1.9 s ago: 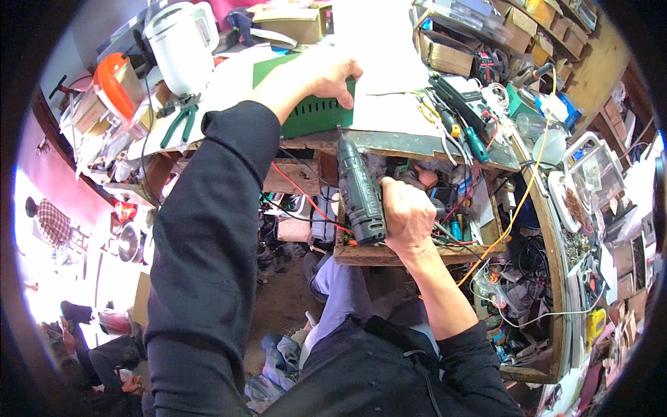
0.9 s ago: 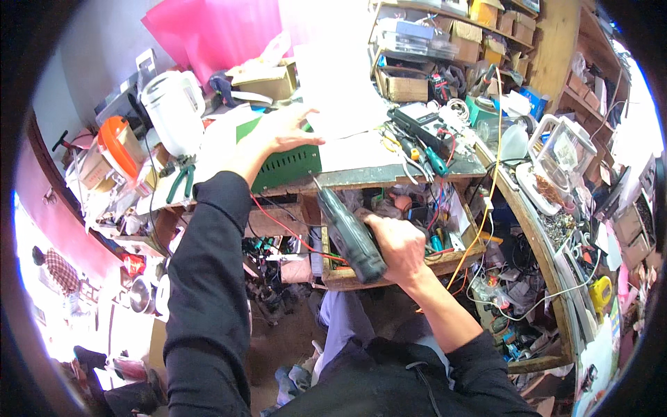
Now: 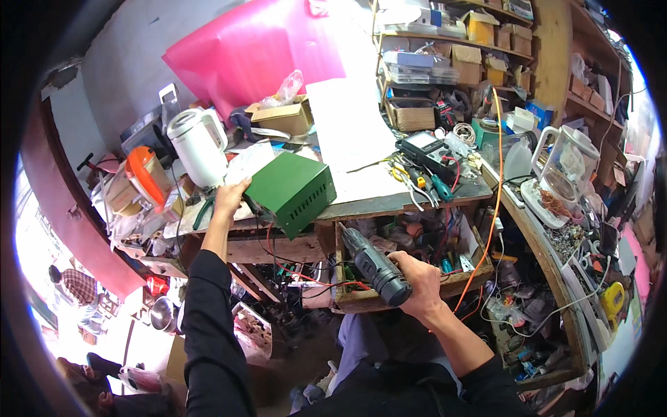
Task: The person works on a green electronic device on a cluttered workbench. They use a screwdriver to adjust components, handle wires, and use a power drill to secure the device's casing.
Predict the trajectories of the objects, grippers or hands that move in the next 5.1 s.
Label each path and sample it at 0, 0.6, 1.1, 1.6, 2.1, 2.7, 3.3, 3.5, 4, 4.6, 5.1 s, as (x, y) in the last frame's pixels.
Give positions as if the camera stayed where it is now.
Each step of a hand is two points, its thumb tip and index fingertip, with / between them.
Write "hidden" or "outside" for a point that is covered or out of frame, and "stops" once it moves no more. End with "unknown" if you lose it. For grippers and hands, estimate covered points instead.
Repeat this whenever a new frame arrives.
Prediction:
green metal device with vents and leads: (291, 192) (294, 199) (301, 204) (277, 188) (283, 186) (307, 181) stops
black cordless drill: (375, 266) (391, 262) (420, 264) (441, 259) (446, 261) (438, 267) (461, 289) (453, 287) (454, 283) (428, 267) (387, 271)
left hand: (250, 178)/(250, 191) (252, 197)/(258, 205) (266, 212)/(288, 209) (250, 207)/(263, 203) (300, 174)/(283, 209) (380, 190)/(381, 196) (394, 179)/(395, 175) (392, 178)/(393, 173) (394, 163)/(393, 165) (337, 216)/(340, 218) (333, 225)/(335, 221)
right hand: (386, 280)/(391, 258) (400, 274)/(405, 258) (423, 281)/(430, 264) (436, 278)/(445, 263) (442, 280)/(448, 263) (435, 286)/(441, 271) (456, 306)/(466, 291) (448, 303)/(459, 288) (447, 301)/(457, 283) (425, 283)/(432, 267) (393, 282)/(398, 264)

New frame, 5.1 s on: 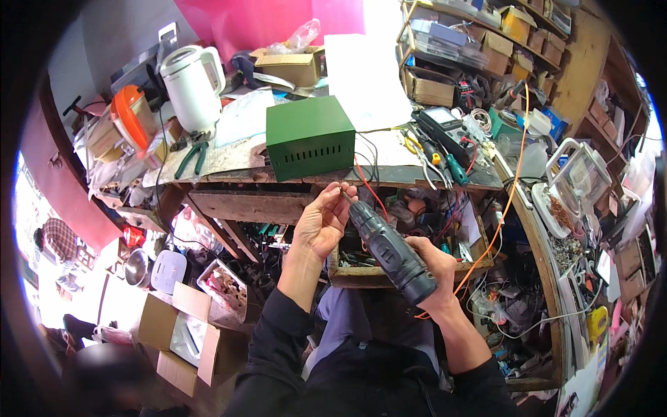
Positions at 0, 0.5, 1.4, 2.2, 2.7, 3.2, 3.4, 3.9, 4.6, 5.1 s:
black cordless drill: (392, 251) (387, 253) (380, 208) (383, 209) (382, 208) (384, 206) (385, 206) (390, 203) (390, 199) (387, 195)
small screw: (341, 189) (342, 191) (349, 153) (351, 153) (350, 152) (351, 152) (351, 152) (350, 151) stops
left hand: (334, 190)/(336, 186) (336, 191)/(336, 186) (347, 153)/(352, 151) (349, 152)/(352, 150) (349, 153)/(352, 152) (348, 154)/(352, 152) (350, 154)/(352, 154) (348, 154)/(352, 153) (348, 158)/(352, 157) (338, 173)/(340, 171)
right hand: (397, 263)/(406, 245) (392, 265)/(401, 244) (398, 216)/(402, 201) (402, 215)/(405, 200) (401, 214)/(403, 198) (402, 212)/(405, 196) (403, 212)/(406, 197) (406, 206)/(410, 191) stops

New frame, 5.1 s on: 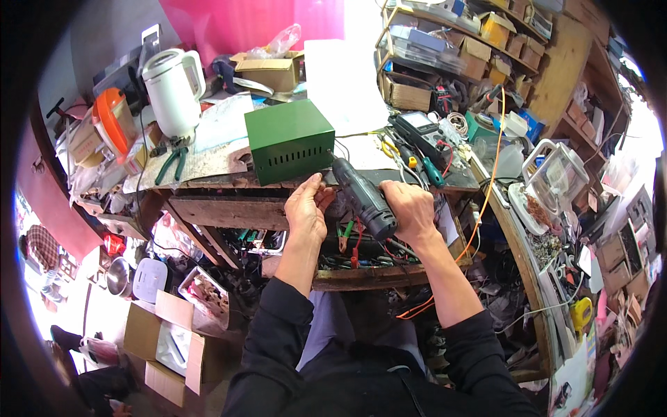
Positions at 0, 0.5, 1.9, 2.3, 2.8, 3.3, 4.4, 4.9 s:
black cordless drill: (364, 198) (355, 239) (357, 230) (357, 215) (356, 201) (356, 197) (352, 211) (352, 214)
left hand: (315, 177)/(317, 176) (311, 184)/(317, 183) (320, 175)/(323, 176) (314, 175)/(328, 172) (313, 168)/(327, 171) (314, 164)/(329, 168) (303, 117)/(280, 108) (300, 106)/(280, 108)
right hand: (379, 206)/(385, 189) (374, 242)/(378, 228) (380, 229)/(380, 218) (376, 218)/(378, 203) (368, 210)/(381, 194) (369, 208)/(381, 191) (374, 216)/(374, 202) (373, 216)/(378, 207)

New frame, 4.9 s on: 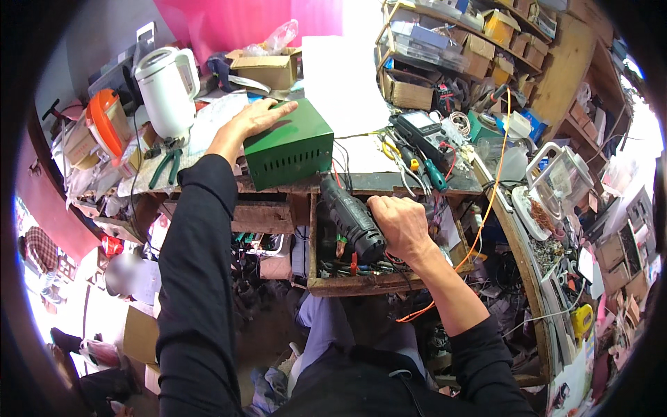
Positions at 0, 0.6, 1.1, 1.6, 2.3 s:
black cordless drill: (352, 219) (353, 217) (358, 266) (358, 271) (369, 269)
left hand: (297, 106)/(277, 108) (296, 108)/(280, 106) (370, 141)/(370, 141) (372, 151)/(371, 151) (385, 138)/(385, 143)
right hand: (373, 221)/(379, 213) (368, 221)/(377, 211) (377, 262)/(379, 251) (379, 261)/(377, 251) (382, 259)/(383, 247)

